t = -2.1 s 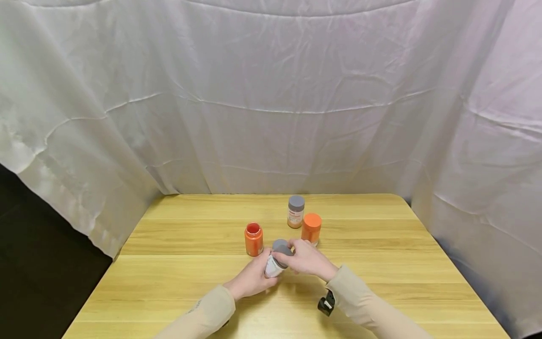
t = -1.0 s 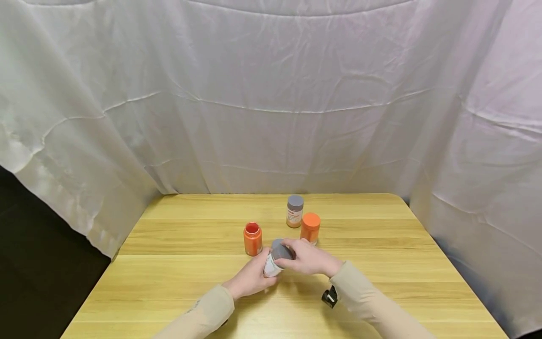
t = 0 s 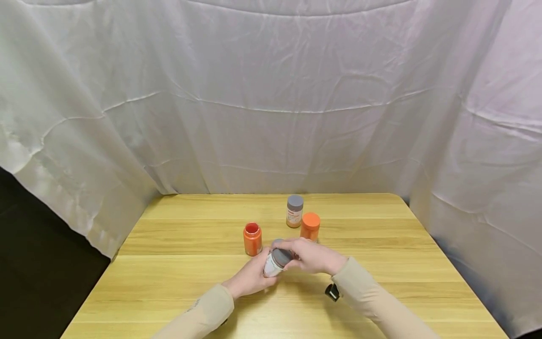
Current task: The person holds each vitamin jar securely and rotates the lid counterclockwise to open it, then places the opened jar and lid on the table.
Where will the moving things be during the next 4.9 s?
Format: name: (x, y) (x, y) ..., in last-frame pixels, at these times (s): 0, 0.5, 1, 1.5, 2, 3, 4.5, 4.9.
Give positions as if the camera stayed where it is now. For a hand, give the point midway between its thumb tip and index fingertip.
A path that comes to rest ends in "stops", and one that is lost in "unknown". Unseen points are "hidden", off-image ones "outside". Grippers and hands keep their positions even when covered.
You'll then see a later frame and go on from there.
right hand: (279, 259) (281, 259) (280, 259) (278, 257) (278, 247) (277, 253) stops

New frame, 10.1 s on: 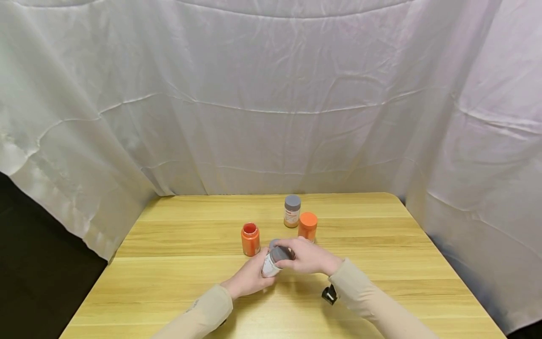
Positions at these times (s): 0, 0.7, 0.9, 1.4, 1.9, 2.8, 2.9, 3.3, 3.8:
right hand: (274, 255) (277, 258) (277, 259) (277, 257) (276, 252) (278, 249) (279, 249) (280, 249) (285, 249)

